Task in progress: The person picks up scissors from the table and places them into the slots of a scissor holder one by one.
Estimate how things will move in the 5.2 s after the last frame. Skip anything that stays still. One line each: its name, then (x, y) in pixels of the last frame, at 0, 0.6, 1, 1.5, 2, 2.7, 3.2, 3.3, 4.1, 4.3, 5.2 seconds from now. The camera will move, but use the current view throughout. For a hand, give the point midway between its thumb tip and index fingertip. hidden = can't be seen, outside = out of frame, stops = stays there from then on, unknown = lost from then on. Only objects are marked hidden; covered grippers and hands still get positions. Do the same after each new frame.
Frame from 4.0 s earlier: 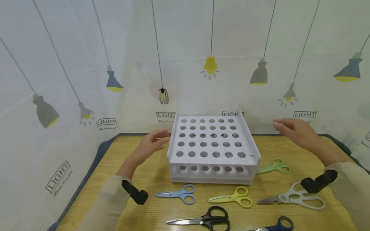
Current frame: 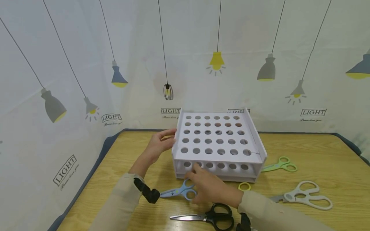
small light blue scissors: (180, 191) (181, 186) (181, 182) (183, 177) (191, 154) (193, 127) (191, 124) (191, 125) (186, 132) (186, 136) (184, 140)
right hand: (188, 186) (189, 179) (186, 173) (189, 165) (195, 142) (197, 115) (195, 113) (193, 113) (184, 123) (185, 126) (182, 131)

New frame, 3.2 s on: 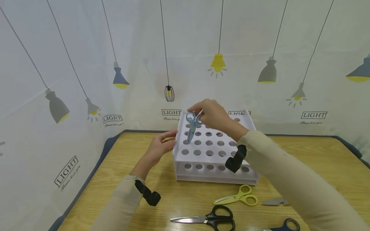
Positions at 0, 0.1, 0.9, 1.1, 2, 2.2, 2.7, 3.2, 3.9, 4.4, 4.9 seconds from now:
small light blue scissors: (193, 126) (192, 127) (187, 134) (187, 138) stops
right hand: (196, 114) (195, 115) (185, 124) (186, 127) (184, 133) (185, 132) (193, 133) (203, 154) (213, 190) (220, 202) (225, 206)

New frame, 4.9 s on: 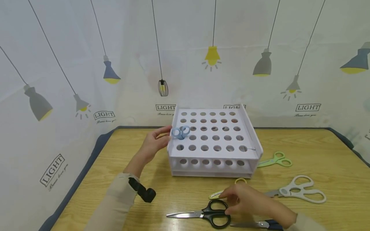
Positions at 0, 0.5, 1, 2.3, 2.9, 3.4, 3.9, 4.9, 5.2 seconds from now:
black-handled scissors: (202, 214) (202, 214) (202, 213) (202, 213) (202, 212) (201, 209) (199, 205) (197, 183) (201, 171)
right hand: (220, 201) (221, 204) (221, 205) (220, 205) (220, 203) (217, 196) (214, 187) (209, 165) (210, 152)

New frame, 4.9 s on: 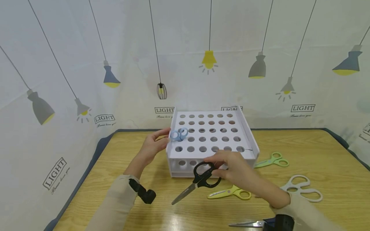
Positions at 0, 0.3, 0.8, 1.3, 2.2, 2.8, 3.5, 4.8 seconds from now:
black-handled scissors: (197, 184) (200, 171) (200, 159) (200, 148) (205, 125) (207, 117) (204, 129) (202, 135)
right hand: (207, 165) (209, 153) (206, 141) (203, 127) (206, 105) (208, 99) (203, 112) (197, 122)

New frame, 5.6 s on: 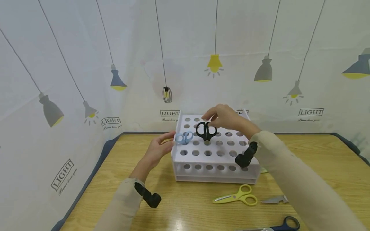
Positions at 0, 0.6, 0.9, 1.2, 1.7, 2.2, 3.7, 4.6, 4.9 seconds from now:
right hand: (206, 122) (224, 127) (234, 137) (245, 151) (269, 167) (286, 192) (289, 219) (290, 215) (289, 213)

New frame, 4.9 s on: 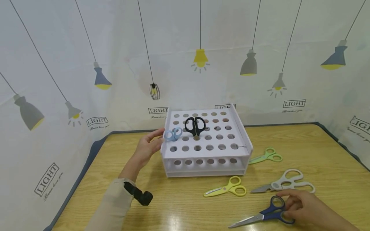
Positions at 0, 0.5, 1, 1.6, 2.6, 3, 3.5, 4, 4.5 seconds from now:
navy-handled scissors: (264, 215) (263, 212) (261, 210) (257, 201) (235, 148) (226, 133) (225, 118) (224, 116) (220, 125)
right hand: (276, 200) (274, 193) (272, 188) (264, 178) (241, 129) (231, 115) (226, 101) (222, 101) (216, 112)

